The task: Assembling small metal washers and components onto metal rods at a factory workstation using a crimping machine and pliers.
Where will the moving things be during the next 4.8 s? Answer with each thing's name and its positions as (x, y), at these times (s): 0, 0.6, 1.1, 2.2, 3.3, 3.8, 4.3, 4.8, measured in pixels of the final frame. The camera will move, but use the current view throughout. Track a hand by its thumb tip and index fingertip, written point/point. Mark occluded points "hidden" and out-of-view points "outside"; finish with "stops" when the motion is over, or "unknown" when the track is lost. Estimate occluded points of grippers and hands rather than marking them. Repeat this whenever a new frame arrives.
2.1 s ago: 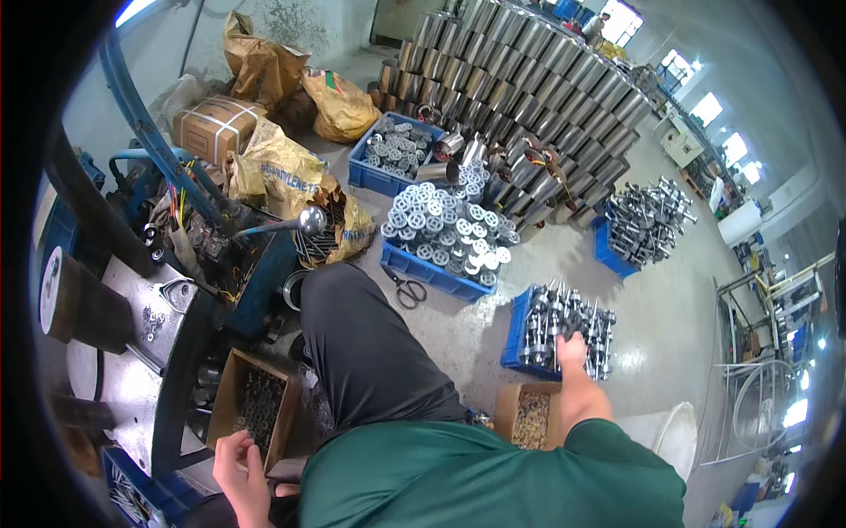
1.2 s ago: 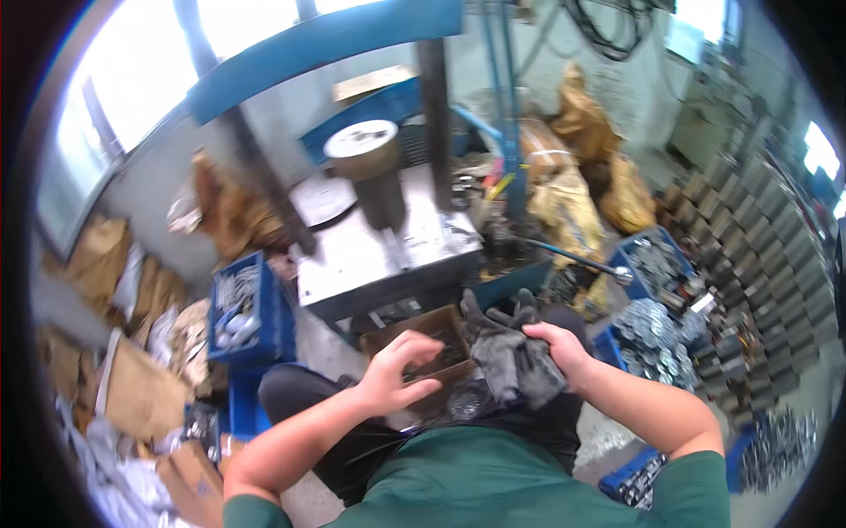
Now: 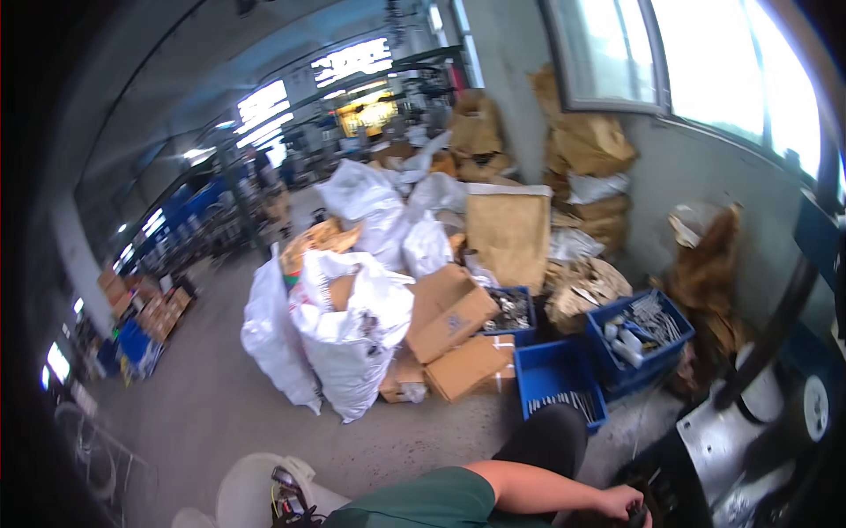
grey work glove: (636, 510) hidden hidden hidden (642, 485) (638, 488) (624, 481) (619, 455)
left hand: (624, 518)/(635, 508) (631, 502)/(646, 491) (638, 502)/(644, 491) (622, 517)/(628, 512) (641, 493)/(644, 492) (643, 488)/(647, 499) (643, 474)/(639, 479) (628, 461)/(631, 460)
right hand: (647, 510)/(637, 501) (640, 502)/(642, 498) (639, 502)/(634, 500) (631, 508)/(633, 509) (628, 513)/(628, 513) (617, 515)/(616, 518) (609, 508)/(608, 511) (604, 501)/(603, 503)

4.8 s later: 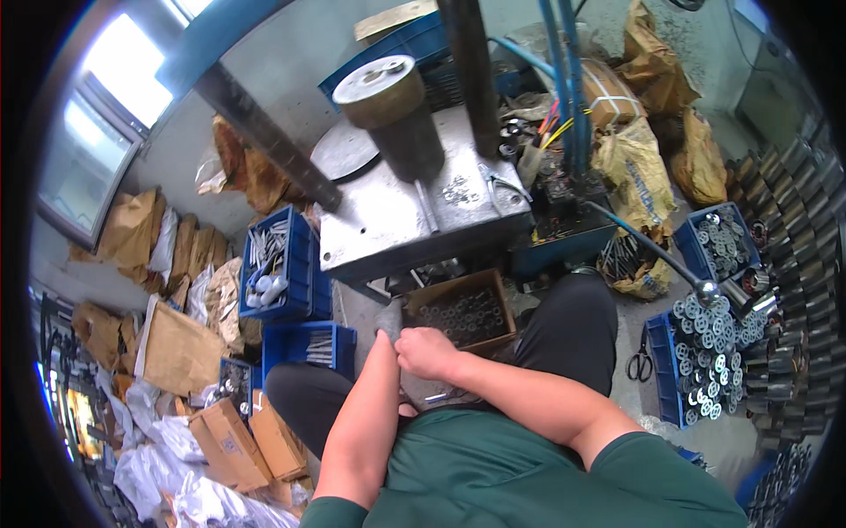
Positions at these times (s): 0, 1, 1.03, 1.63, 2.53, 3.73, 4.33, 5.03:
grey work glove: (390, 319) (405, 322) (403, 321) (439, 324) (446, 300) (440, 312) (434, 317) (410, 324)
left hand: (417, 304)/(420, 300) (403, 282)/(439, 289) (397, 281)/(436, 288) (483, 323)/(487, 316) (483, 307)/(484, 301) (466, 319)/(461, 317) (452, 325)/(447, 320) (459, 320)/(456, 315)
right hand: (410, 354)/(416, 354) (432, 357)/(434, 353) (438, 352)/(438, 347) (441, 328)/(440, 321) (461, 323)/(468, 323) (450, 324)/(456, 321) (451, 335)/(451, 330) (436, 330)/(434, 323)

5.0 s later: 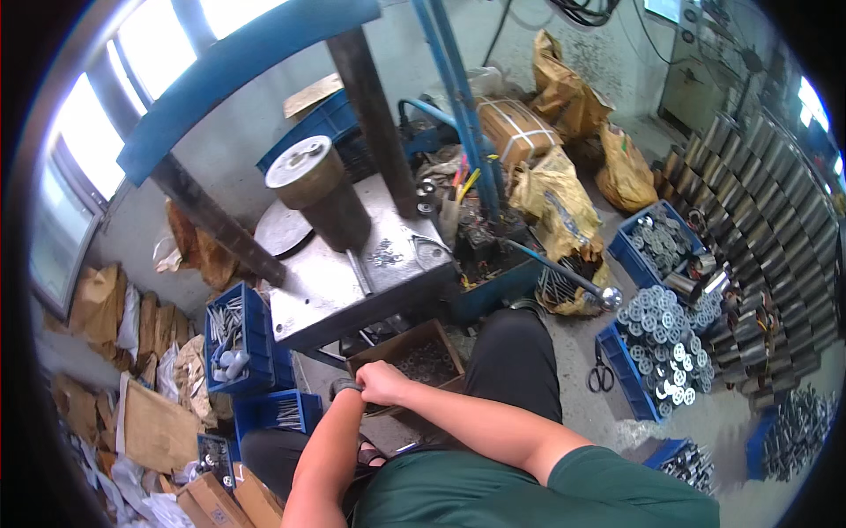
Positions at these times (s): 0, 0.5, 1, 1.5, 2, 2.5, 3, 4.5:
grey work glove: (344, 388) (348, 372) (340, 365) (352, 369) (340, 373) hidden hidden hidden
left hand: (390, 374)/(387, 369) (373, 346)/(371, 350) (337, 341)/(344, 338) (337, 349)/(345, 343) (343, 350)/(349, 339) (392, 338)/(404, 337) (349, 326)/(355, 330) (319, 342)/(341, 334)
right hand: (368, 390)/(365, 383) (354, 393)/(351, 386) (347, 387)/(357, 379) (382, 409)/(382, 405) (347, 384)/(356, 384) (382, 393)/(388, 386) (376, 403)/(381, 400) (374, 409)/(379, 400)

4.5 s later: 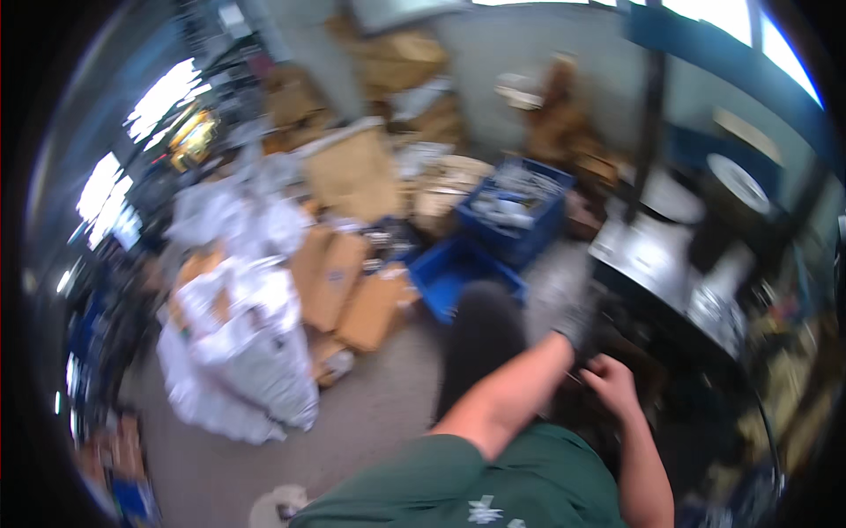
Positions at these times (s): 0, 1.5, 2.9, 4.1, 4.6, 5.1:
left hand: (621, 301)/(635, 315) (640, 375)/(636, 374) (625, 377)/(624, 368) (622, 385)/(624, 374) (631, 413)/(636, 400) (637, 394)/(642, 382)
right hand: (598, 384)/(605, 383) (645, 370)/(650, 362) (625, 387)/(625, 380) (639, 352)/(632, 349) (621, 360)/(616, 355) (591, 348)/(585, 344)

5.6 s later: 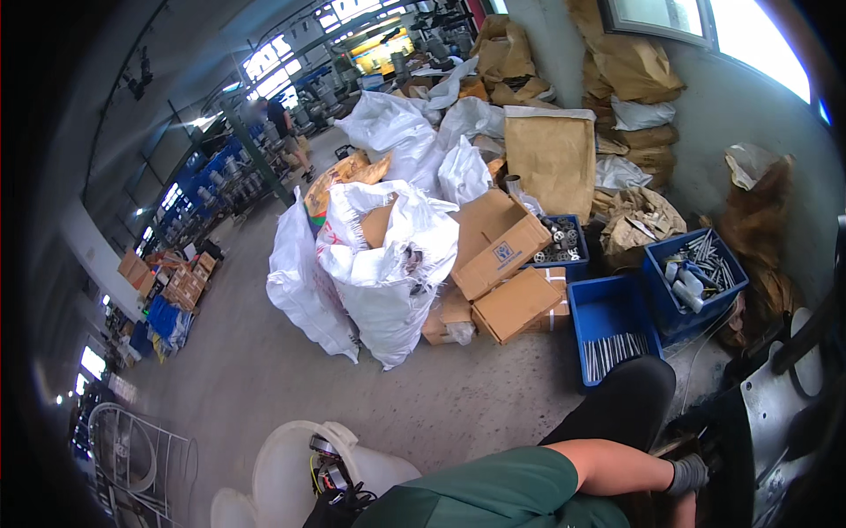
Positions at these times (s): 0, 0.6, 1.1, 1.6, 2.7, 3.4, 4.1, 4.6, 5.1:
grey work glove: hidden hidden hidden (680, 491) (699, 527) outside (680, 518) (675, 492) hidden
left hand: (694, 479)/(693, 478) (697, 491)/(695, 489) (694, 479)/(690, 479) (682, 519)/(688, 510) (690, 521)/(689, 515) outside (683, 524)/(693, 520) (675, 502)/(686, 495) (671, 509)/(682, 511)
right hand: (618, 393)/(614, 389) (562, 366)/(558, 364) (621, 391)/(619, 388) (678, 509)/(677, 510) (714, 500)/(717, 493) (719, 516)/(708, 493) (659, 498)/(661, 501) (665, 468)/(667, 468) (659, 483)/(662, 484)

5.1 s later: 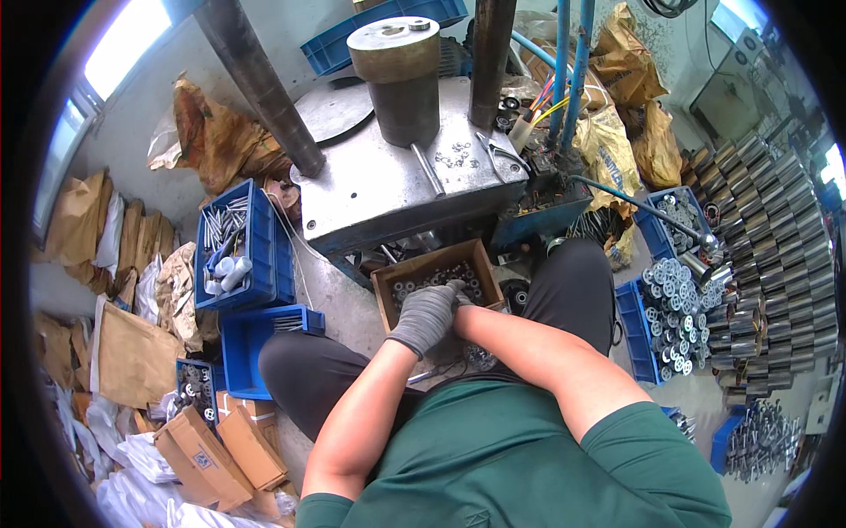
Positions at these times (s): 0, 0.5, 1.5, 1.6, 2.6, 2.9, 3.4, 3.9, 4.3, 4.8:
left hand: (450, 305)/(457, 287) (481, 286)/(490, 271) (496, 293)/(498, 275) (498, 291)/(500, 271) (506, 264)/(504, 246) (483, 233)/(481, 219) (476, 228)/(474, 225) (493, 255)/(496, 222) (505, 291)/(509, 268) (489, 257)/(489, 229)
right hand: (419, 319)/(424, 311) (469, 329)/(462, 323) (496, 319)/(489, 305) (496, 316)/(490, 303) (550, 174)/(487, 180) (510, 193)/(486, 199) (484, 235)/(479, 234) (484, 246)/(483, 238) (482, 284)/(480, 263) (500, 273)/(477, 247)

